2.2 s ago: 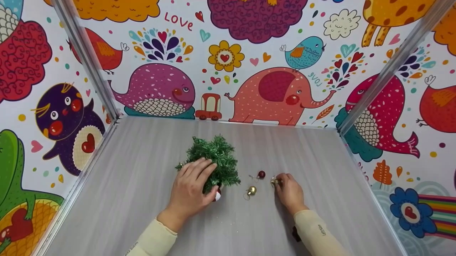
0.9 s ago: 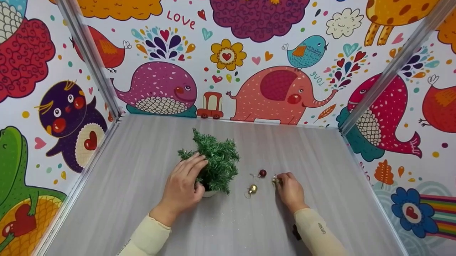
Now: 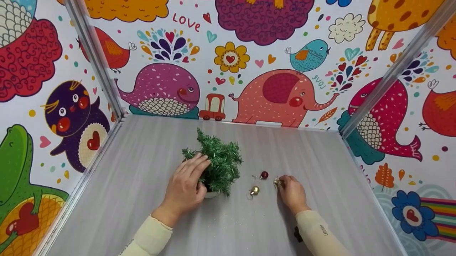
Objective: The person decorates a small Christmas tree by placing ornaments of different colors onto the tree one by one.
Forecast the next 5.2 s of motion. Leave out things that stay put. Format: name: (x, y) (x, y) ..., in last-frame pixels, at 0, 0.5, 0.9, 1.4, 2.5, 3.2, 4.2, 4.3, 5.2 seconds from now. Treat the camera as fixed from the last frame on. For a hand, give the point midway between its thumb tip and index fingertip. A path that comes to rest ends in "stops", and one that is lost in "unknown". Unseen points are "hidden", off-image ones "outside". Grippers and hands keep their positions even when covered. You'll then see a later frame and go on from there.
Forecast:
small gold bell ornament: (277, 183) (275, 183) (268, 182) (249, 187) (227, 194) (224, 199) (219, 195) stops
left hand: (204, 175) (205, 174) (206, 174) (206, 174) (219, 195) (213, 192) (214, 194) (213, 192) (215, 188)
right hand: (280, 185) (279, 185) (269, 185) (252, 190) (230, 196) (225, 202) (221, 199) (222, 198) (225, 193)

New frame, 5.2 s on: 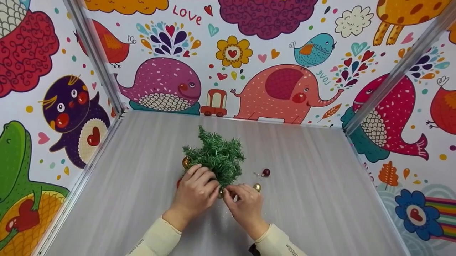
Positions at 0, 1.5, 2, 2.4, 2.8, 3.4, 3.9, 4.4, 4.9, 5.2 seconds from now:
left hand: (216, 187) (219, 181) (219, 180) (220, 179) (221, 179) (219, 178) (215, 177) (211, 176) (208, 176) (207, 175)
right hand: (226, 192) (242, 192) (260, 193) (257, 190) stops

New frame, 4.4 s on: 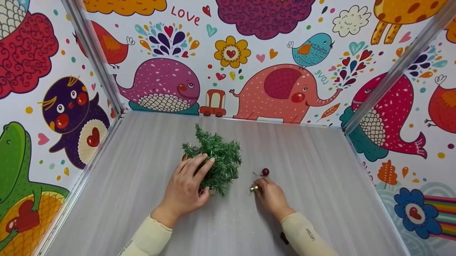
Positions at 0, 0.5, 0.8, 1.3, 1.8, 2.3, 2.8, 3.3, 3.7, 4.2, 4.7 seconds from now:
shiny gold ball ornament: (254, 188) (255, 187) (254, 187) (254, 188) (254, 187) (253, 188) (246, 187) (237, 188) (228, 189) (225, 189) (224, 188)
left hand: (210, 176) (206, 175) (206, 175) (207, 175) (204, 174) (205, 175) (205, 175) (205, 175) (205, 176) (209, 183) (214, 190)
right hand: (255, 190) (255, 189) (255, 189) (255, 190) (255, 190) (253, 191) (245, 192) (237, 192) (228, 193) (225, 192) (224, 191)

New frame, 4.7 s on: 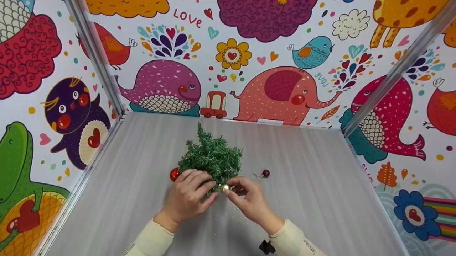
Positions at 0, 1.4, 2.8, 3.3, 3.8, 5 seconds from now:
shiny gold ball ornament: (225, 188) (215, 193) (218, 182) (220, 182) stops
left hand: (215, 191) (214, 185) (210, 176) (211, 177) (211, 178) (215, 171)
right hand: (226, 191) (218, 191) (222, 175) (222, 175) (221, 179) (238, 184)

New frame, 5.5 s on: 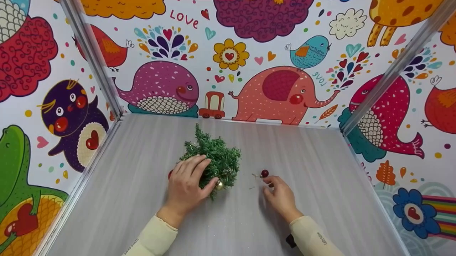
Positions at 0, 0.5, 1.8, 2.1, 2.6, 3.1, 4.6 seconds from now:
shiny gold ball ornament: (219, 185) (219, 185) (219, 185) (215, 185) (210, 190) (203, 191) (194, 191)
left hand: (213, 172) (213, 172) (211, 171) (209, 172) (204, 173) (198, 172) (189, 170)
right hand: (264, 188) (269, 180) (263, 176) stops

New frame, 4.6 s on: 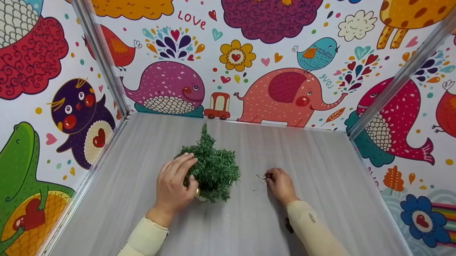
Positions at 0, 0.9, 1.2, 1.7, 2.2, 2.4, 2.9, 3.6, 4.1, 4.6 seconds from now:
dark red ball ornament: (269, 176) (267, 176) (262, 178) (252, 186) (243, 191) (240, 193) (234, 192) (231, 197) (228, 199) hidden
left hand: (193, 170) (193, 170) (194, 170) (194, 170) (196, 171) (199, 172) (217, 193) stops
right hand: (268, 178) (266, 180) (261, 182) (251, 190) (241, 196) (238, 197) (232, 197) (230, 200) (226, 202) (221, 203)

